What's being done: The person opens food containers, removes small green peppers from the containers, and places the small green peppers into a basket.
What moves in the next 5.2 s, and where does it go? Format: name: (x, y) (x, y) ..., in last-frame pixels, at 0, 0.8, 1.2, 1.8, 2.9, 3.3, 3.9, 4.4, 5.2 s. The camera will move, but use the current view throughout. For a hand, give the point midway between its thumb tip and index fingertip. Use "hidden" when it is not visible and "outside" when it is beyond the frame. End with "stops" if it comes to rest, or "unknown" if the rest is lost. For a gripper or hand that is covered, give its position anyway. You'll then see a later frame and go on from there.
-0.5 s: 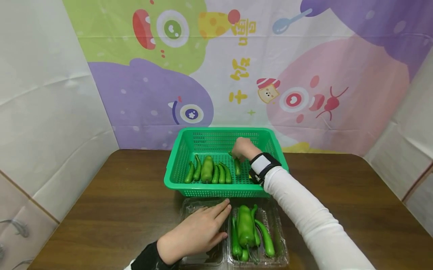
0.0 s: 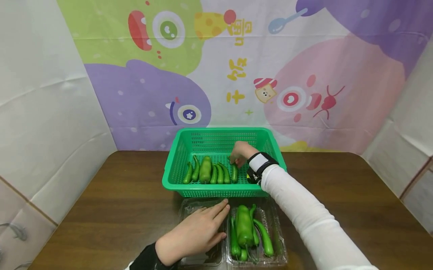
right hand: (229, 157) (226, 163) (226, 165) (226, 165) (238, 149) (243, 148) (252, 170) (254, 196) (255, 214)

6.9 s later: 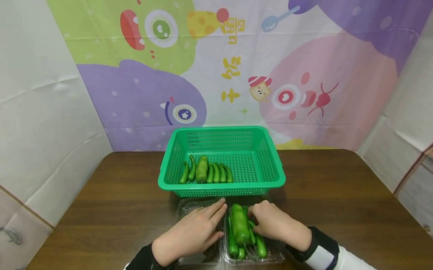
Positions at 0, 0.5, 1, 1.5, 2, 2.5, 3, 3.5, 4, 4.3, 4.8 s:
small green pepper: (260, 241) (261, 241) (264, 238) (264, 233) (264, 227) (265, 224) (264, 221) (260, 214) (256, 208) (253, 200) (244, 181)
right hand: (249, 221) (247, 220) (248, 218) (247, 213) (248, 210) (249, 207) (249, 203) (245, 196) (240, 190) (238, 183) (232, 168)

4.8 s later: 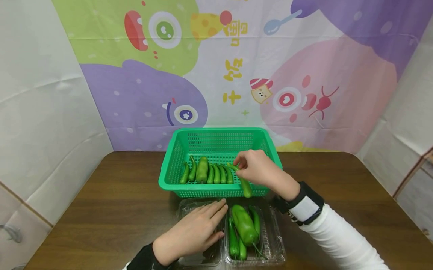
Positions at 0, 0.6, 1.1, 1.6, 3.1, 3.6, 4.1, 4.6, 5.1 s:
small green pepper: (244, 182) (238, 166) (236, 160) (237, 161) (235, 175) stops
right hand: (232, 169) (228, 154) (227, 150) (230, 153) (228, 165) (228, 165) (229, 156) (235, 153) (235, 154)

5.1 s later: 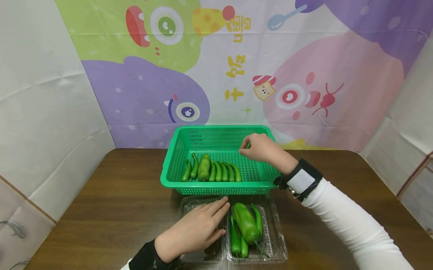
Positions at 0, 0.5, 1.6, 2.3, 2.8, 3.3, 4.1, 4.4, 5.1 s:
right hand: (237, 152) (240, 172) (252, 206) (254, 210) (252, 211) (250, 212) (251, 209) (249, 207) (249, 202)

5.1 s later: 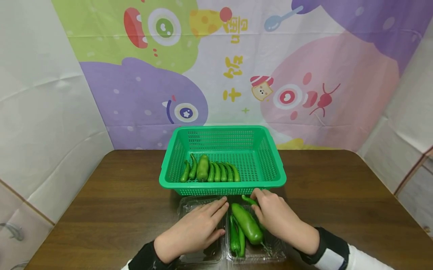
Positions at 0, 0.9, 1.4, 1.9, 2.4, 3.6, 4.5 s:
small green pepper: (259, 217) (258, 204) (255, 194) (250, 177) (242, 160) (238, 150) (243, 167)
right hand: (247, 201) (245, 189) (244, 179) (240, 164) (233, 149) (236, 144) (239, 160)

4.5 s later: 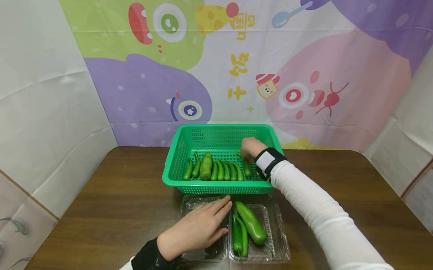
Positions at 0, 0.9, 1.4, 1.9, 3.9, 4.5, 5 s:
right hand: (242, 159) (241, 162) (242, 162) (242, 164) (240, 164) (247, 195) (250, 214)

